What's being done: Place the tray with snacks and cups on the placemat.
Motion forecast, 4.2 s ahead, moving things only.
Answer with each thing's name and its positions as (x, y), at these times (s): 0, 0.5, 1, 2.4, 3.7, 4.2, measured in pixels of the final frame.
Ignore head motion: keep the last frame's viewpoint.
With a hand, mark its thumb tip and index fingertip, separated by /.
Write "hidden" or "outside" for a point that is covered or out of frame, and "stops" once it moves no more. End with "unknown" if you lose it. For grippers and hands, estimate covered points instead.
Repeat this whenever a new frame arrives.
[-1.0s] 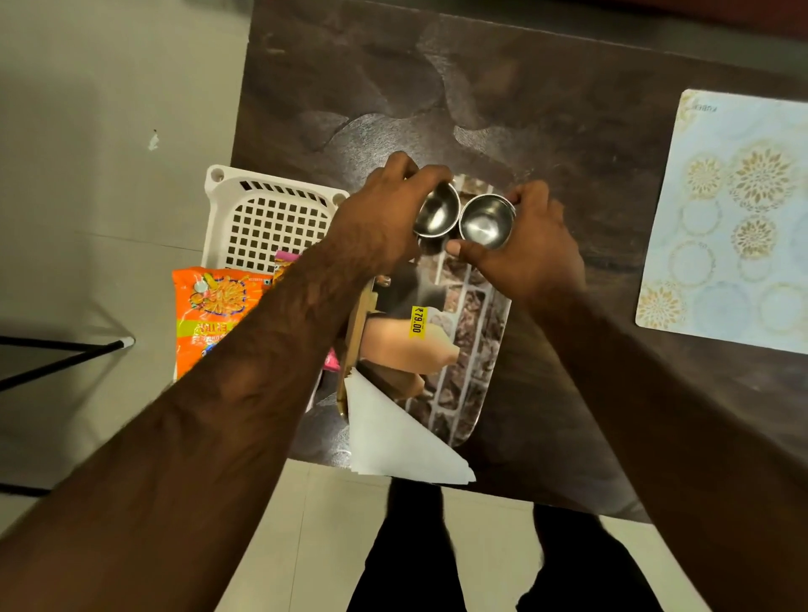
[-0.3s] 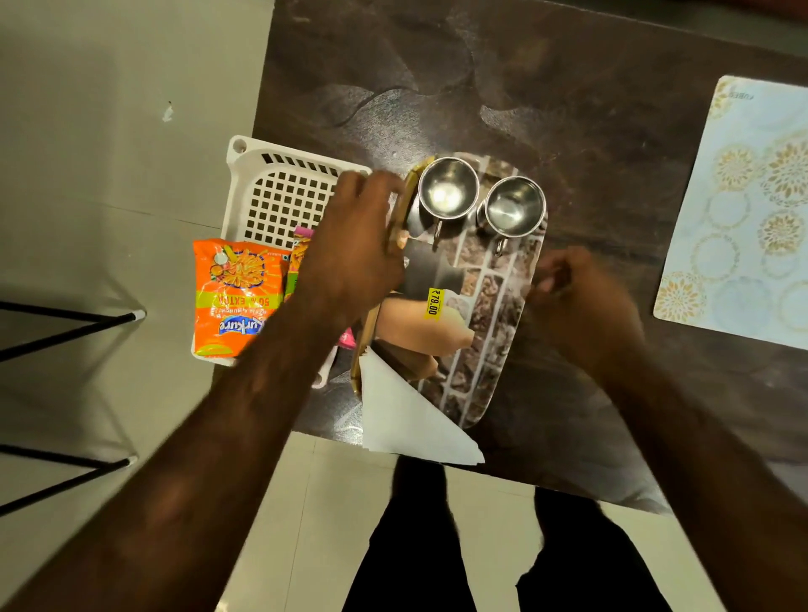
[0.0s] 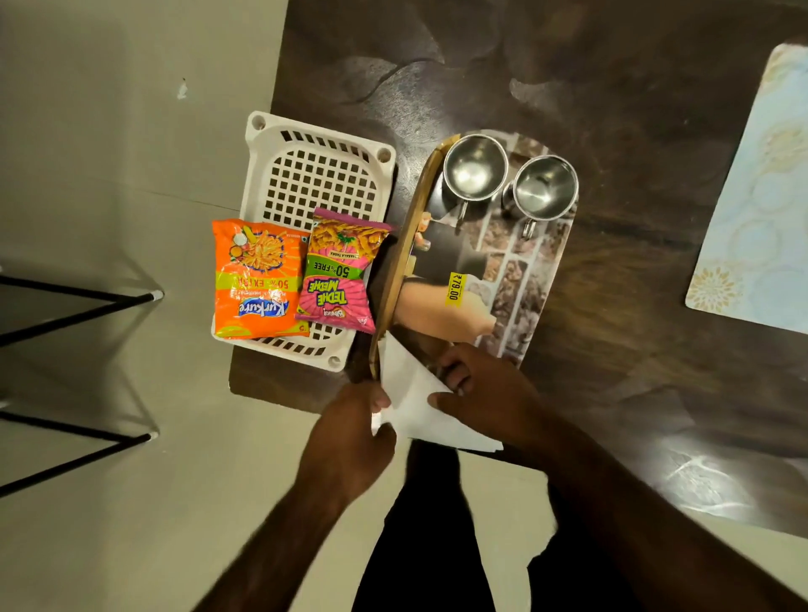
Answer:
white folded napkin: (419, 404) (420, 407) (425, 380) (437, 384) stops
orange Kurkure snack packet: (259, 280) (259, 280) (259, 280) (263, 287) (439, 267) (431, 267)
pink Tedhe Medhe snack packet: (340, 270) (340, 270) (340, 270) (403, 309) (513, 296) (516, 295)
left hand: (385, 429)/(388, 405) (411, 413)/(382, 384) (410, 408)/(413, 408) (262, 286)/(246, 257) (428, 267)/(396, 201) (279, 292)/(232, 235)
right hand: (428, 402)/(437, 372) (429, 406)/(424, 393) (437, 364)/(427, 346) (409, 310)/(416, 282) (519, 294)/(586, 255) (515, 293)/(537, 267)

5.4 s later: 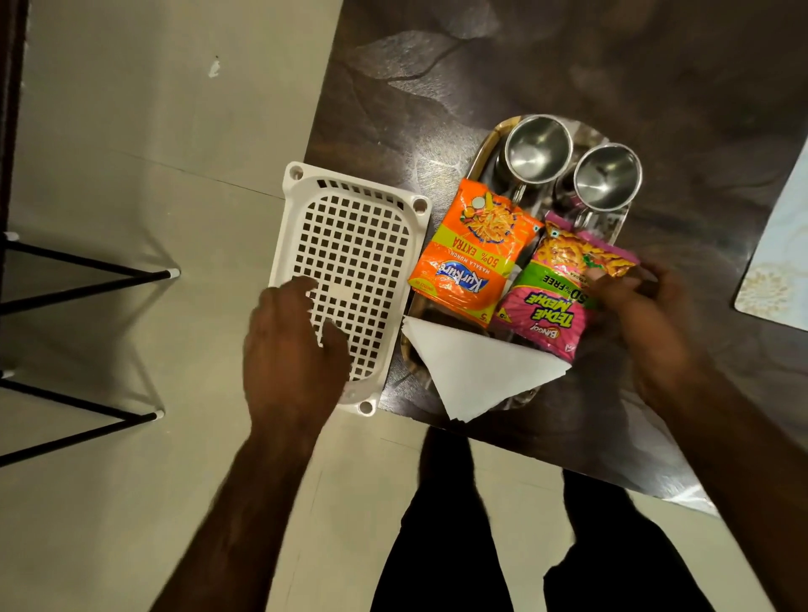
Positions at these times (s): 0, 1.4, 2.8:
steel cup: (537, 151) (678, 173) outside
steel cup: (605, 179) (710, 237) outside
white folded napkin: (477, 367) (485, 373) outside
orange Kurkure snack packet: (475, 252) (533, 249) outside
pink Tedhe Medhe snack packet: (562, 286) (622, 330) outside
printed oval serving tray: (520, 268) (578, 293) outside
left hand: (340, 333)/(322, 288) (462, 385)/(450, 351) outside
right hand: (594, 272)/(618, 261) (755, 127)/(713, 167) outside

